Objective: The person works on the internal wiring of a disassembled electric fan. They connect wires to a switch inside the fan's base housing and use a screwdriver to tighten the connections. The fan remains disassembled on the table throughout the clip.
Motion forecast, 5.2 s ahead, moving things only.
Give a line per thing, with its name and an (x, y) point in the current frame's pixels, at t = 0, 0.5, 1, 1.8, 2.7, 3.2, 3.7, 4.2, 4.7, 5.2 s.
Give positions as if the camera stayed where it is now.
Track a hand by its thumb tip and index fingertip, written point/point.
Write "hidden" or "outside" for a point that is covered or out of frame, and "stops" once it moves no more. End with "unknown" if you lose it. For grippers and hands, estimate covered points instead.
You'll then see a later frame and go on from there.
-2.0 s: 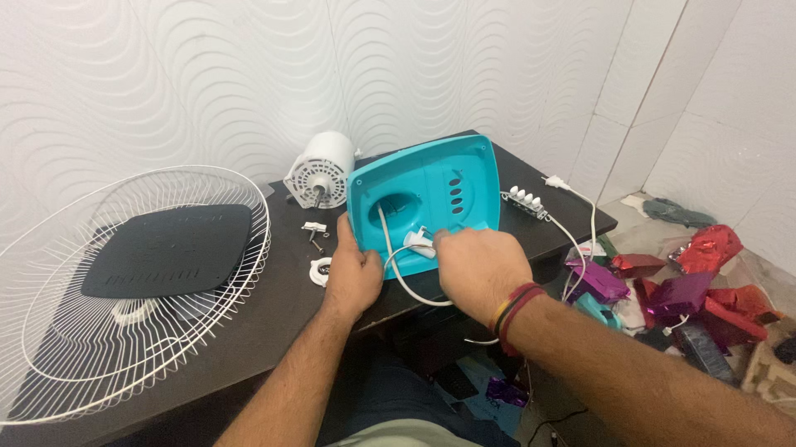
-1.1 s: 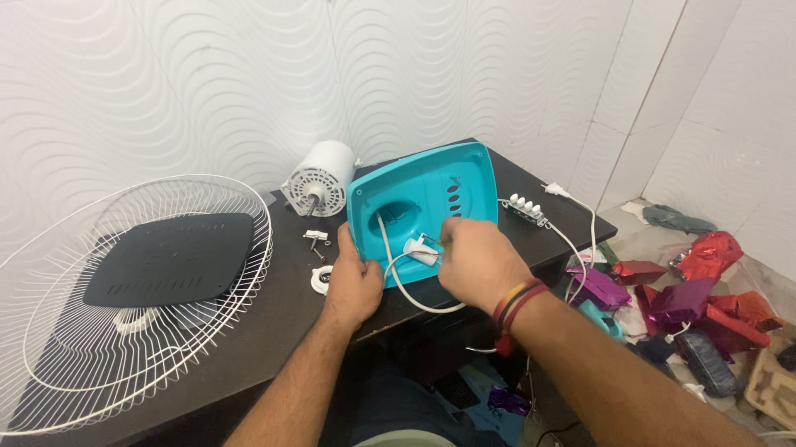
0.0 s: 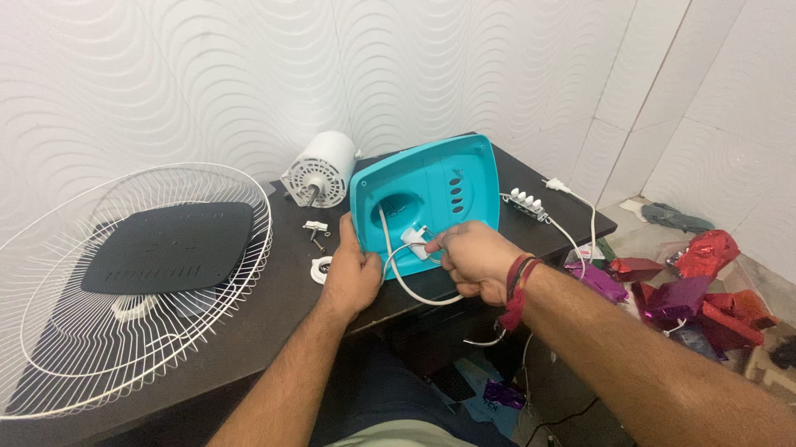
teal plastic fan base: (425, 202) (424, 201) (428, 210) (407, 200) (414, 194) (393, 203) (390, 206) (391, 203) (400, 198) (401, 189)
yellow-handled screwdriver: hidden hidden (523, 197) hidden (487, 213) (481, 225) (498, 217) stops
black switch block with white buttons: (526, 204) (526, 204) (526, 204) (526, 204) (526, 204) (526, 204) (521, 200) (517, 177) (476, 194) (447, 219)
left hand: (371, 256)/(356, 212) (372, 255)/(360, 209) (369, 246)/(357, 213) (368, 219)/(345, 168) (380, 241)/(371, 214) (359, 245)/(345, 223) (360, 248)/(344, 227) (345, 242)/(322, 229) (325, 227)/(316, 208) (320, 186)/(303, 169)
right hand: (447, 245)/(431, 251) (451, 254)/(452, 256) (494, 211)/(499, 216) (455, 254)/(458, 249) (482, 224)/(486, 224) (485, 239)/(478, 223) (515, 213)/(517, 185) (526, 184)/(537, 169) (478, 194)/(484, 181) (441, 232)/(444, 208)

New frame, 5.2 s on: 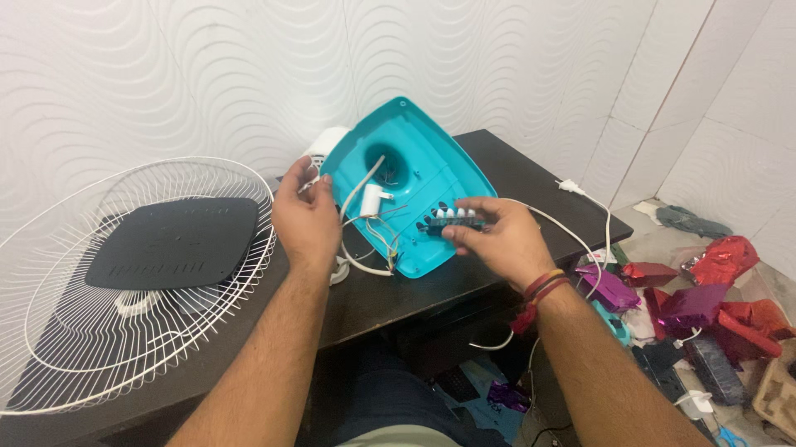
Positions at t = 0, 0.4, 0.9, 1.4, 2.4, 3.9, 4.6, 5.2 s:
teal plastic fan base: (408, 186) (435, 179) (435, 179) (435, 179) (445, 191) (447, 189) (443, 190) (444, 197)
black switch block with white buttons: (454, 220) (455, 229) (451, 207) (444, 213) (442, 208) (441, 220) (443, 212) (433, 199)
left hand: (325, 183)/(308, 165) (381, 210)/(344, 206) (401, 202)/(406, 210) (389, 225)/(364, 202) (387, 235)/(378, 198) (420, 259)/(414, 225) (386, 210)/(387, 198) (380, 156)/(390, 112)
right hand: (448, 231)/(451, 206) (454, 243)/(455, 218) (447, 216)/(448, 205) (420, 227)/(427, 216) (423, 225)/(445, 201) (418, 234)/(419, 234) (429, 220)/(433, 195) (431, 211)/(428, 182)

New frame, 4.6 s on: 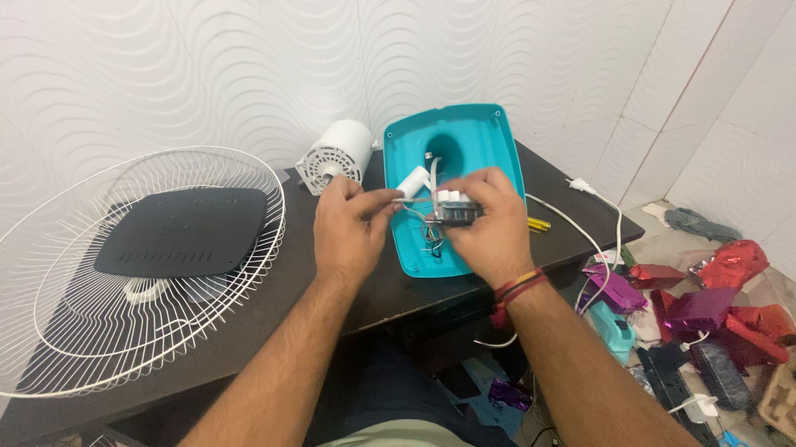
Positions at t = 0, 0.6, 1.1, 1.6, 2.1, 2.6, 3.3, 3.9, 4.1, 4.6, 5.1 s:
black switch block with white buttons: (455, 209) (443, 196) (454, 191) (448, 191) (446, 188) (449, 175) (452, 171) (470, 174) (489, 190) (451, 251) (441, 238)
left hand: (395, 205)/(396, 194) (392, 151)/(404, 107) (419, 139)/(436, 95) (425, 164)/(441, 102) (422, 163)/(451, 97) (408, 170)/(431, 106) (394, 157)/(399, 112) (412, 231)/(392, 174) (405, 243)/(377, 198) (395, 244)/(418, 224) (393, 245)/(415, 238)
right hand: (439, 217)/(443, 192) (440, 208)/(439, 179) (445, 205)/(449, 162) (448, 206)/(444, 153) (445, 202)/(441, 153) (450, 194)/(445, 145) (450, 188)/(446, 137) (447, 183)/(444, 149) (463, 191)/(464, 168) (450, 265)/(427, 237) (439, 247)/(437, 229)

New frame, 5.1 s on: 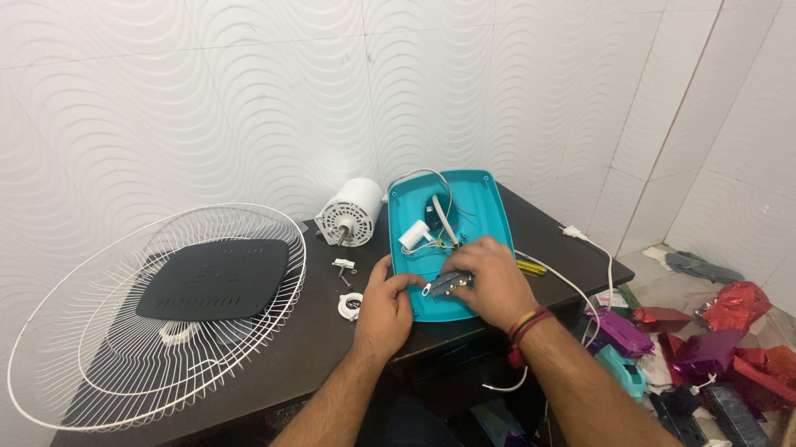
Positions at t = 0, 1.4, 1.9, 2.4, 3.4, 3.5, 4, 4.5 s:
left hand: (403, 290)/(423, 283) (423, 291)/(428, 278) (428, 299)/(429, 281) (423, 291)/(434, 277) stops
right hand: (446, 292)/(444, 275) (449, 284)/(447, 279) (449, 275)/(445, 279) (447, 280)/(451, 270) (464, 290)/(484, 260) (464, 294)/(484, 266) (460, 291)/(487, 260) (467, 290)/(493, 258)

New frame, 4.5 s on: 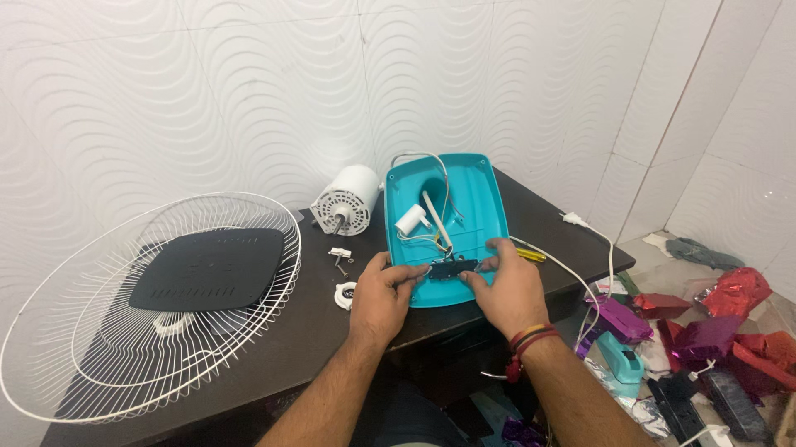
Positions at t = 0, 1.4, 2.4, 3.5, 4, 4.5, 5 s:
white plastic ring nut: (346, 294) (346, 294) (346, 294) hidden (351, 297) (351, 296) (336, 280)
left hand: (416, 281)/(426, 269) (419, 283)/(423, 272) (415, 279)/(422, 269) (388, 267)/(380, 257) (367, 303)/(356, 276) (362, 303)/(341, 269) (344, 285)/(327, 276)
right hand: (465, 279)/(492, 246) (467, 268)/(478, 259) (464, 269)/(478, 236) (464, 262)/(488, 239) stops

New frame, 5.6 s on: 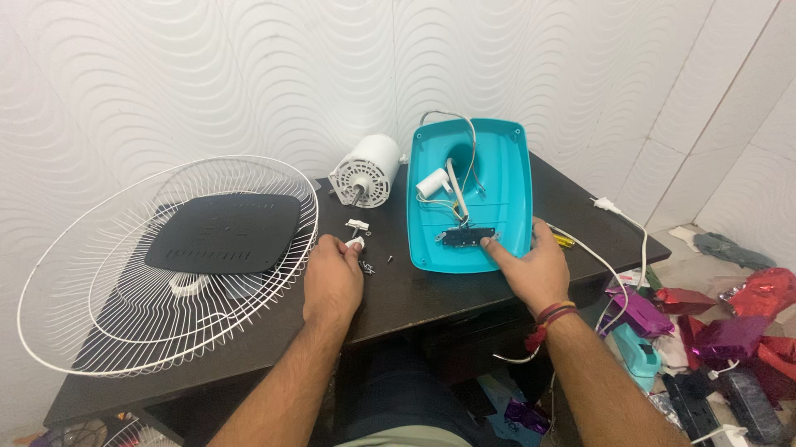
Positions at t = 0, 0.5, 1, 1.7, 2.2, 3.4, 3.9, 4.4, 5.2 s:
left hand: (354, 245)/(345, 258) (348, 255)/(347, 248) (358, 262)/(366, 259) (357, 269)/(363, 267) (349, 263)/(353, 258) (374, 270)/(366, 268) (363, 265)/(372, 257) (362, 269)/(367, 269) (366, 271)/(362, 261)

